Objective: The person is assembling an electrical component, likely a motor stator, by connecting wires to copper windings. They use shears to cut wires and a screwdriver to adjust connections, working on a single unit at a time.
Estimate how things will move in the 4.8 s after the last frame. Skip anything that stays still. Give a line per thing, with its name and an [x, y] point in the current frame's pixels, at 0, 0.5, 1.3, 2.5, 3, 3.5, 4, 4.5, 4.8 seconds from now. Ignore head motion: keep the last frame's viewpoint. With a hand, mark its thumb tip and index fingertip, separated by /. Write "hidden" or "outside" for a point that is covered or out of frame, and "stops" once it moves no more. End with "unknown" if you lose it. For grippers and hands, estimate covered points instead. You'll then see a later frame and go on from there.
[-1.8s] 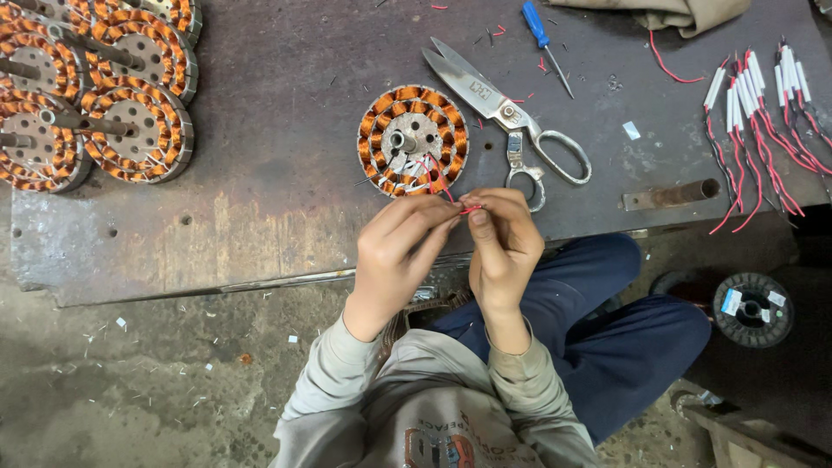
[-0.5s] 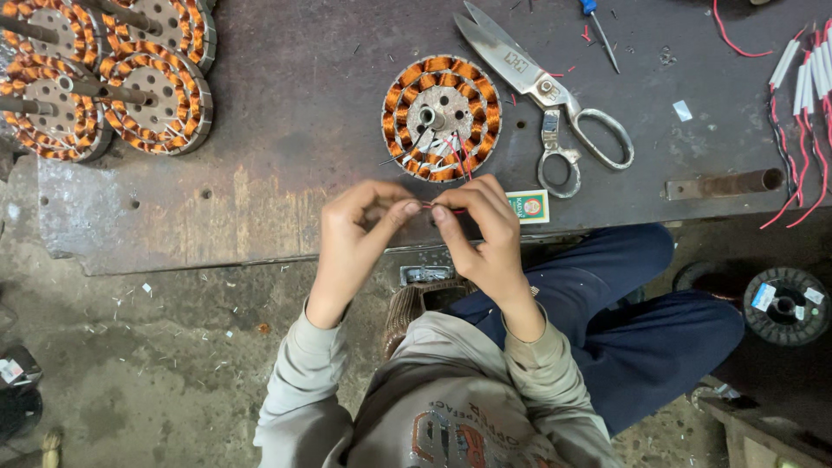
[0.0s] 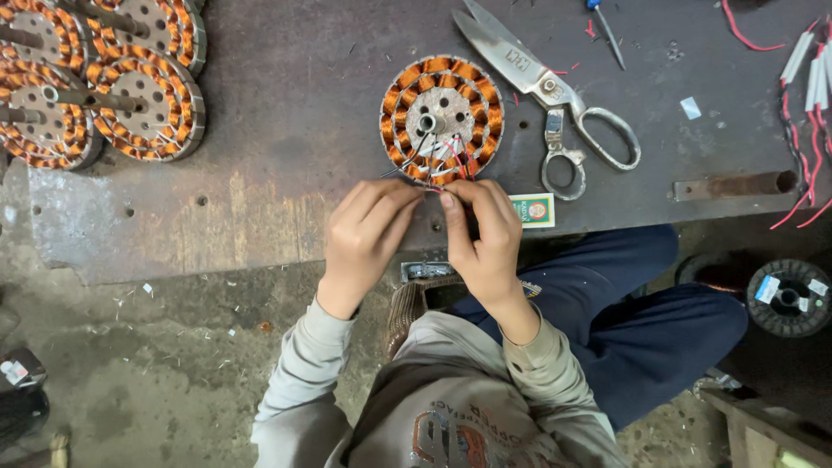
red and black stator lead wires: [455, 179] [458, 179] [463, 173] [426, 182] [413, 176] [419, 179] [410, 179] [410, 166] [451, 133]
left hand: [411, 203]/[411, 190] [419, 198]/[416, 188] [422, 200]/[423, 182] [422, 220]/[409, 207] [412, 191]/[401, 179] [404, 180]/[407, 173] [404, 201]/[394, 169] [403, 189]/[396, 177] [400, 195]/[390, 168]
right hand: [446, 196]/[451, 189] [443, 200]/[448, 192] [447, 195]/[450, 186] [436, 207]/[433, 183] [422, 196]/[410, 184] [427, 193]/[413, 183] [422, 189]/[416, 179] stops

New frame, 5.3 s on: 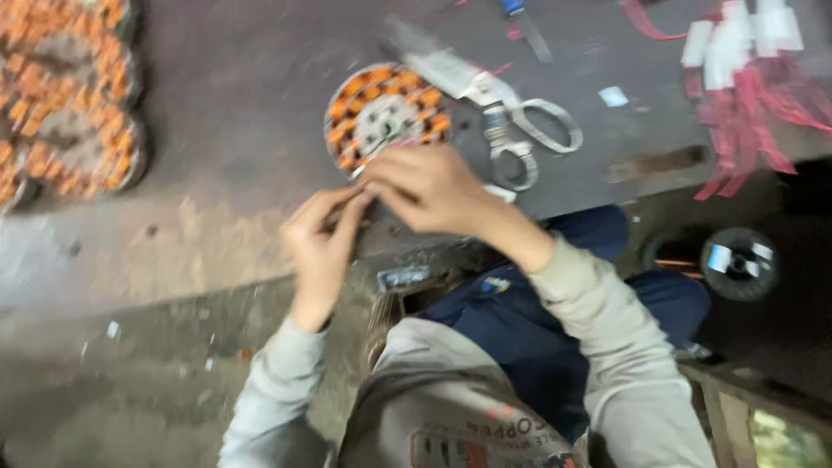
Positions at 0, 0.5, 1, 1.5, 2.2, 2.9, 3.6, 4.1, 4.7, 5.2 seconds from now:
red and black stator lead wires: [394, 167] [389, 194] [390, 192] [400, 196] [403, 198] [404, 199] [404, 197] [404, 197] [401, 191] [402, 186]
left hand: [361, 200]/[357, 192] [364, 221]/[359, 204] [365, 211]/[350, 197] [372, 211]/[362, 202] [372, 209]/[367, 202] [371, 207]/[367, 202] [369, 200]/[371, 194] [364, 205]/[361, 189] [357, 213]/[353, 197] [355, 185]/[365, 196]

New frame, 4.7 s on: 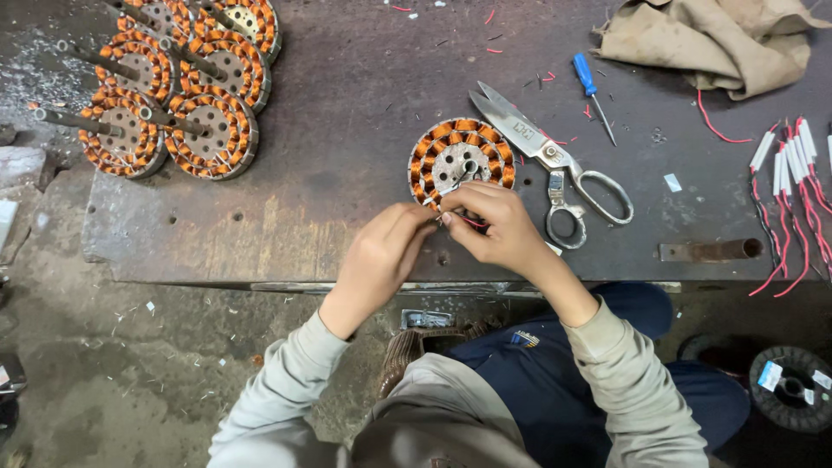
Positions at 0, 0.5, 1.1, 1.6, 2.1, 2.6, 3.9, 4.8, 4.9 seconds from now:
red and black stator lead wires: [468, 221] [468, 219] [476, 214] [476, 210] [471, 210] [466, 212] [471, 202] [484, 206] [483, 204]
left hand: [427, 231]/[427, 217] [428, 211]/[434, 221] [435, 223]/[435, 207] [434, 210]/[429, 198] [430, 215]/[431, 201] [430, 225]/[428, 208] [429, 205]/[446, 207] [446, 207]/[450, 215] [441, 215]/[438, 209]
right hand: [447, 218]/[447, 210] [444, 218]/[442, 211] [449, 214]/[449, 206] [454, 214]/[451, 205] [451, 214]/[447, 200] [451, 217]/[447, 206] [452, 203]/[447, 192] [459, 201]/[460, 196] [460, 201]/[461, 196]

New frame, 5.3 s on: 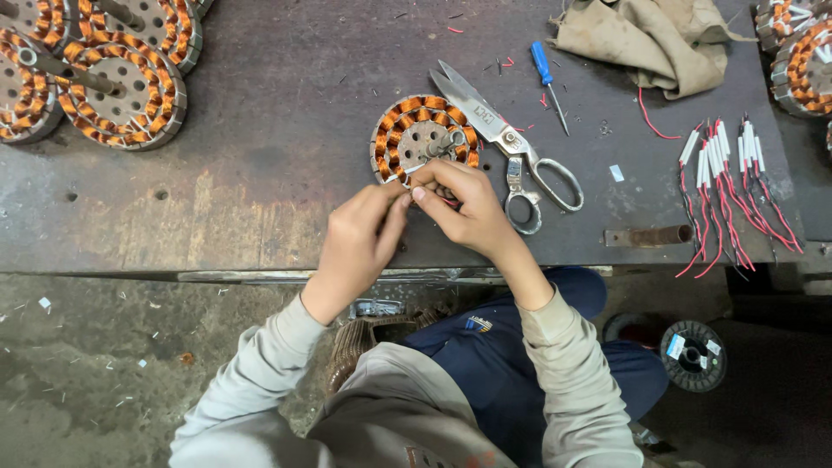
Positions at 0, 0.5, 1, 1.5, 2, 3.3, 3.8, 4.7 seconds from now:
copper-wound motor stator: [424, 146] [424, 146] [424, 146] [424, 146] [428, 156] [438, 151] [444, 152] [439, 158]
red and black stator lead wires: [445, 200] [442, 199] [439, 195] [448, 209] [430, 196] [438, 174] [439, 172] [429, 166]
left hand: [405, 205]/[402, 192] [386, 211]/[392, 191] [395, 193]/[405, 202] [435, 204]/[408, 188] [412, 182]/[392, 146] [423, 149]/[427, 130] [428, 151]/[432, 132] [431, 179]/[423, 156]
right hand: [417, 193]/[418, 190] [416, 195]/[417, 189] [422, 195]/[428, 179] [459, 165]/[455, 152] [511, 169]/[514, 161] [510, 145]/[522, 144] [524, 135]/[532, 138] [643, 130]/[665, 138]

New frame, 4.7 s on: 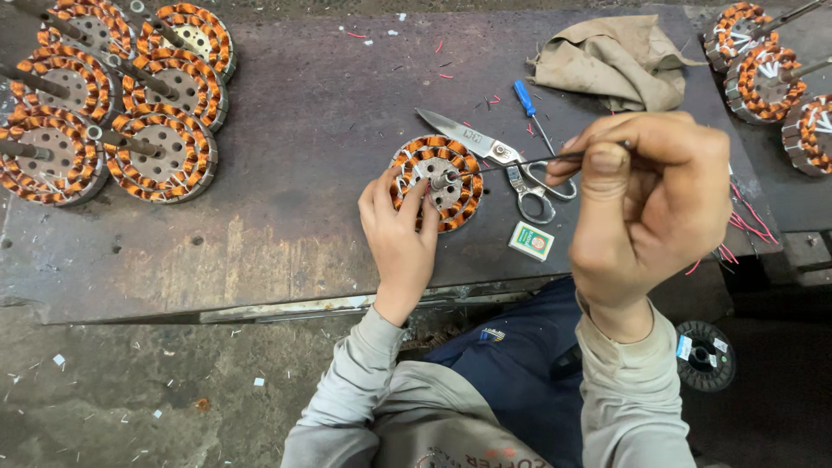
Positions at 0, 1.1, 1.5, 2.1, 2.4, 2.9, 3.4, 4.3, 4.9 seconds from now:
copper-wound motor stator: [435, 183] [415, 181] [421, 180] [422, 178] [428, 186] [438, 189] [442, 181] [445, 189] [440, 183]
red and black stator lead wires: [428, 190] hidden hidden [404, 155] [412, 159] [433, 166] [447, 171] stops
left hand: [430, 202]/[422, 182] [407, 191]/[402, 169] [398, 188]/[400, 167] [415, 187]/[409, 166] [415, 193]/[411, 175] [420, 190]/[416, 175] [418, 190]/[415, 179] [418, 195]/[418, 187] [422, 194]/[417, 180]
right hand: [599, 137]/[617, 142] [397, 168]/[417, 162] [406, 140]/[424, 148] [412, 137]/[424, 150] [422, 141]/[428, 153] [431, 149]/[436, 158] [467, 171]/[477, 150] [467, 177]/[475, 150] [465, 172]/[468, 150]

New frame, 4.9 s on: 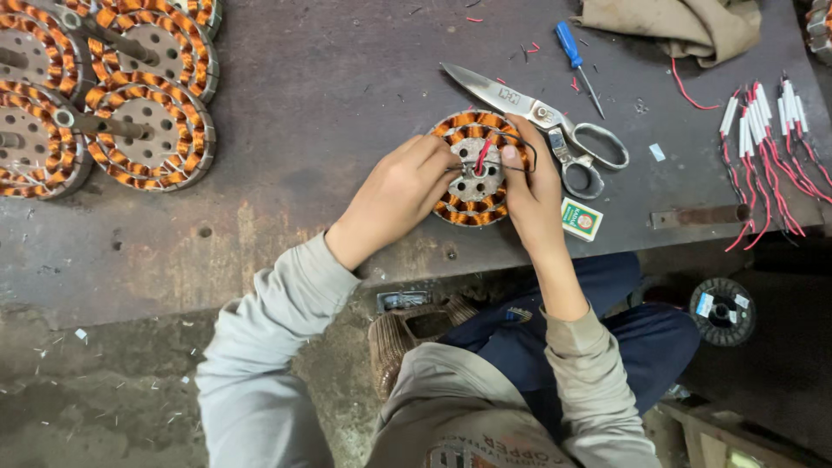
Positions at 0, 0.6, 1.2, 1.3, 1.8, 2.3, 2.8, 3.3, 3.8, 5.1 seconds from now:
red and black stator lead wires: [487, 146] [487, 146] [459, 142] [454, 142] [462, 137] [462, 137] [458, 137] [500, 134] [525, 163] [478, 148]
left hand: [454, 181]/[449, 166] [450, 184]/[451, 169] [450, 182]/[445, 172] [449, 183]/[448, 168] [442, 164]/[443, 154] [419, 173]/[422, 157] [444, 175]/[440, 160] [484, 171]/[494, 150] [487, 167]/[494, 164] [475, 162]/[487, 155]
right hand: [504, 147]/[507, 117] [501, 151]/[512, 117] [504, 152]/[514, 113] [502, 154]/[513, 113] [510, 153]/[522, 117] [506, 156]/[519, 119] [507, 152]/[519, 118] [521, 154]/[520, 136] [666, 163]/[630, 202] outside

